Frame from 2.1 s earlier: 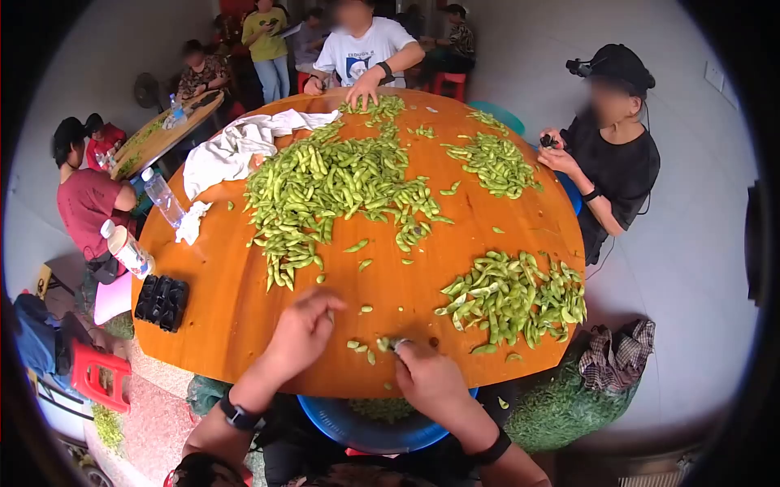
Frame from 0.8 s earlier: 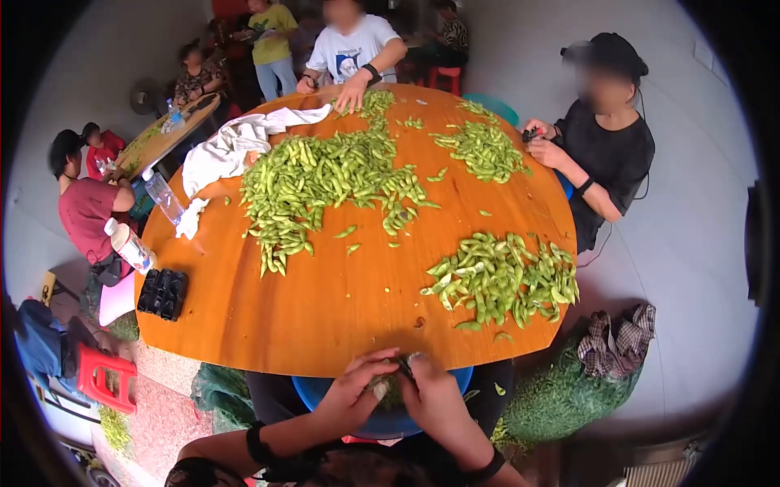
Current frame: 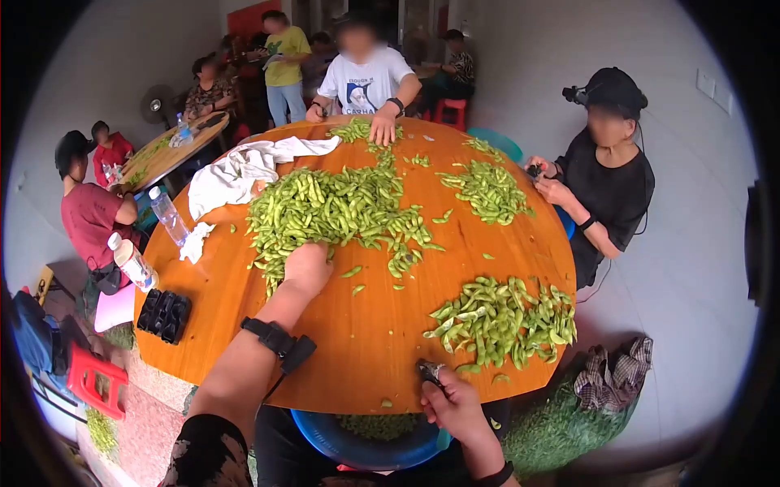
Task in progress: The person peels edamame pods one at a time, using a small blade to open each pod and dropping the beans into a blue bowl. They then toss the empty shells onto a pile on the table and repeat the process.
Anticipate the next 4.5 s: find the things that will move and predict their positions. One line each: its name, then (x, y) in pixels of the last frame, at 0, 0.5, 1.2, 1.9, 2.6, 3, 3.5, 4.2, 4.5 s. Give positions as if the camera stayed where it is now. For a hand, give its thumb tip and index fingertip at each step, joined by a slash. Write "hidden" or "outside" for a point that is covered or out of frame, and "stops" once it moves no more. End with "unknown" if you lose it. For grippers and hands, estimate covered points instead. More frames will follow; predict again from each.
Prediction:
small blade tool with teal handle: (431, 376) (430, 359) (419, 357) (415, 365) (403, 362) (405, 355) (399, 358) (400, 356) (391, 364)
green edamame pod: hidden (365, 299) (398, 332) (396, 323) (381, 322) (386, 315) (382, 323) (381, 318) (374, 329)
left hand: (331, 262)/(323, 256) (349, 307)/(349, 295) (392, 348)/(399, 325) (382, 334)/(399, 315) (367, 313)/(381, 315) (373, 319)/(383, 323) (371, 319)/(385, 322) (375, 318)/(386, 327) (372, 319)/(382, 330)
right hand: (428, 386)/(426, 389) (416, 356)/(413, 354) (404, 351)/(402, 351) (408, 338)/(403, 339) (394, 337)/(386, 332) (397, 334)/(391, 329) (395, 331)/(389, 332) (394, 331)/(389, 330) (385, 341)/(378, 337)

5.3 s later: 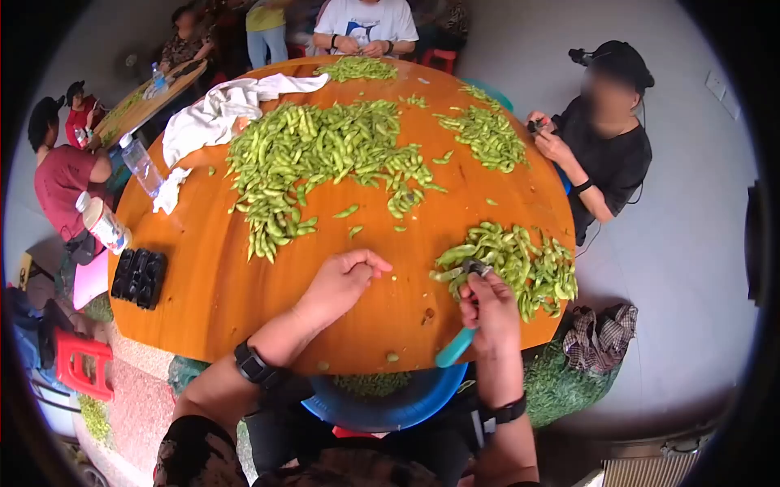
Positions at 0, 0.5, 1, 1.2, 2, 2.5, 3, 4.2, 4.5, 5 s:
small blade tool with teal handle: (469, 310) (401, 359) (427, 386) (427, 381) (424, 354) (420, 328) (410, 330) (392, 328) (399, 329) (422, 324)
blue plastic bowl: (380, 396) (380, 396) (378, 389) (375, 387) (363, 404) (357, 402) stops
green edamame pod: hidden hidden hidden hidden hidden (384, 287) (388, 282) (376, 281) (375, 280) (387, 309)
left hand: (367, 274)/(387, 272) (330, 370)/(336, 353) (352, 429)/(359, 422) (341, 430)/(345, 425) (263, 233)/(271, 226) (370, 300)/(391, 267) (373, 295)/(397, 269) (369, 279)/(380, 289) (368, 270)/(383, 273) (376, 304)/(397, 256)
right hand: (471, 277)/(468, 275) (398, 362)/(408, 352) (427, 402)/(433, 398) (419, 416)/(420, 412) (392, 429)/(393, 424) (399, 307)/(396, 313) (400, 299)/(398, 297) (386, 297)/(381, 295) (393, 298)/(385, 294) (396, 295)/(400, 302)

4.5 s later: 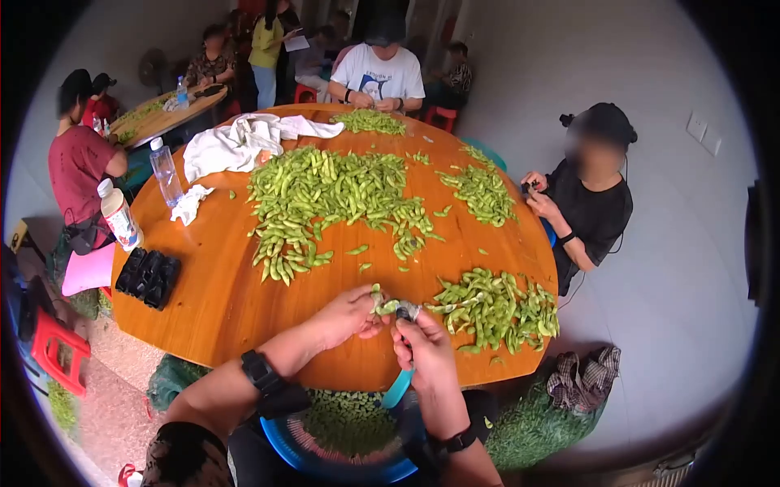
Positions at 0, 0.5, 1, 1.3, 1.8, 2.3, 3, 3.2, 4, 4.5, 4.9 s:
small blade tool with teal handle: (405, 347) (424, 344) (425, 343) (426, 342) (415, 343) (413, 344) (409, 348) (410, 350) (480, 345) (430, 342) (425, 345)
green edamame pod: (385, 306) (394, 331) (394, 335) (402, 316) (393, 318) (394, 316) (384, 326) (386, 326) hidden hidden hidden
green edamame pod: hidden hidden hidden hidden hidden hidden hidden hidden hidden (379, 300) (402, 308)
left hand: (379, 297)/(391, 301) (384, 327)/(405, 287) (384, 332)/(408, 299) (372, 303)/(384, 286) (387, 320)/(386, 321) (390, 317)/(396, 318) (380, 328)/(387, 332) (379, 325)/(388, 328) (347, 296)/(350, 285) (381, 297)/(385, 296) (397, 308)/(405, 306)
right hand: (401, 320)/(394, 317) (403, 319)/(406, 325) (406, 320)/(410, 326) (415, 310)/(415, 317) (404, 312)/(403, 321) (409, 310)/(411, 323) (402, 316)/(404, 326) (404, 315)/(405, 324) (483, 317)/(482, 315) (413, 330)/(411, 330) (412, 334)/(407, 333)

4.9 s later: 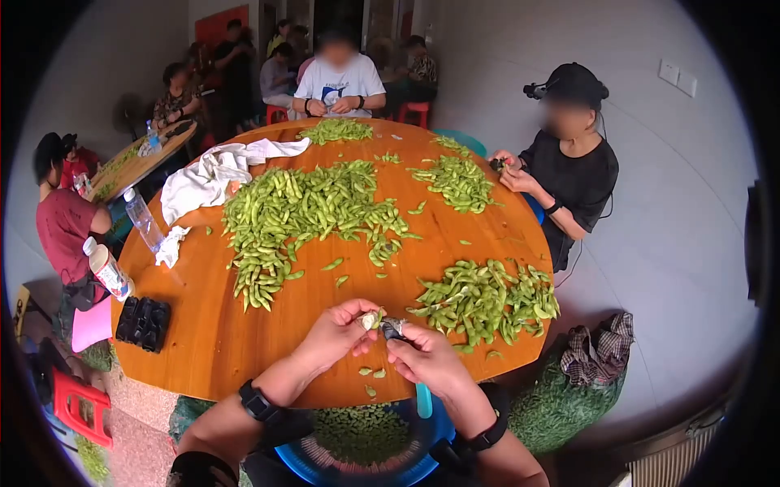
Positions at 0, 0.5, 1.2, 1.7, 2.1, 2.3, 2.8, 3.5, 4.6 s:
small blade tool with teal handle: (406, 353) (400, 352) (403, 356) (399, 359) (400, 370) (399, 369) (402, 368) (403, 368) (443, 358)
green edamame pod: (377, 318) (376, 323) (378, 327) (373, 325) (379, 335) (377, 334) (377, 334) (376, 335) hidden
left hand: (373, 319)/(381, 315) (373, 327)/(383, 317) (367, 335)/(383, 315) (364, 325)/(375, 323) (368, 340)/(381, 325) (368, 337)/(382, 319) (376, 336)/(388, 321) (370, 337)/(387, 329) (244, 269)/(249, 260)
right hand: (390, 343)/(385, 343) (385, 341)/(379, 334) (388, 339)/(382, 331) (378, 343)/(373, 334) (382, 352)/(376, 348) (384, 346)/(380, 343) (389, 345)/(386, 341) (389, 346)/(384, 341) (440, 330)/(438, 338)

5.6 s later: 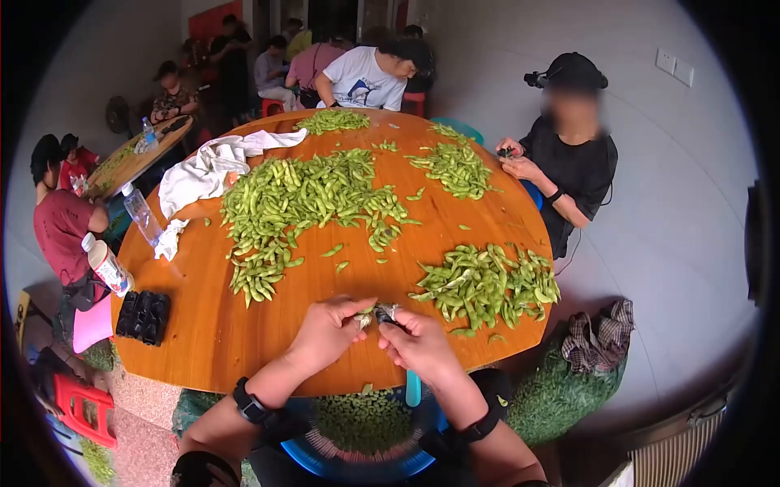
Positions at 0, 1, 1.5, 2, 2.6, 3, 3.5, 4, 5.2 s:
small blade tool with teal handle: (400, 341) (397, 342) (399, 342) (407, 341) (388, 346) (446, 336) (438, 346) (439, 346) (416, 339)
green edamame pod: (368, 313) (371, 312) (371, 310) (369, 308) (362, 308) (427, 294) hidden hidden hidden
left hand: (360, 321)/(375, 300) (363, 321)/(375, 308) (366, 317)/(378, 307) (362, 306)/(377, 299) (355, 306)/(364, 307) (350, 345)/(360, 344) (291, 265)/(296, 256) (294, 244)/(299, 238) (375, 311)/(387, 289)
right hand: (384, 327)/(375, 324) (383, 321)/(379, 318) (385, 322)/(381, 316) (390, 319)/(381, 318) (371, 323)/(364, 316) (441, 304)/(440, 307) (428, 319)/(424, 323) (430, 319)/(428, 326) (403, 317)/(401, 321)

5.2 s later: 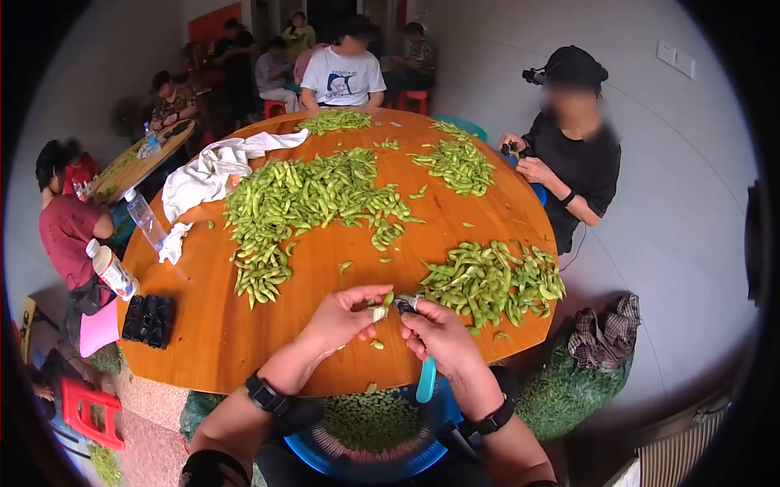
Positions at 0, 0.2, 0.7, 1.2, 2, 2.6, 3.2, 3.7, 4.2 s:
small blade tool with teal handle: (419, 338) (417, 340) (414, 339) (429, 334) (426, 334) (409, 335) (404, 337) (403, 334) (402, 328)
green edamame pod: (386, 300) (390, 303) (386, 304) (398, 294) (369, 307) hidden hidden hidden hidden
green edamame pod: hidden hidden hidden hidden (335, 270) (378, 305) stops
left hand: (378, 310)/(389, 289) (383, 315)/(395, 296) (376, 311)/(391, 295) (378, 306)/(389, 289) (323, 284)/(333, 274) (372, 305)/(381, 297) (370, 318)/(384, 293) (367, 315)/(380, 295) (367, 312)/(385, 297)
right hand: (406, 316)/(404, 320) (404, 318)/(402, 324) (401, 320)/(396, 316) (416, 308)/(414, 306) (413, 321)/(408, 319) (394, 324)/(389, 319) (389, 328)/(382, 322) (389, 323)/(381, 312) (392, 319)/(384, 309)

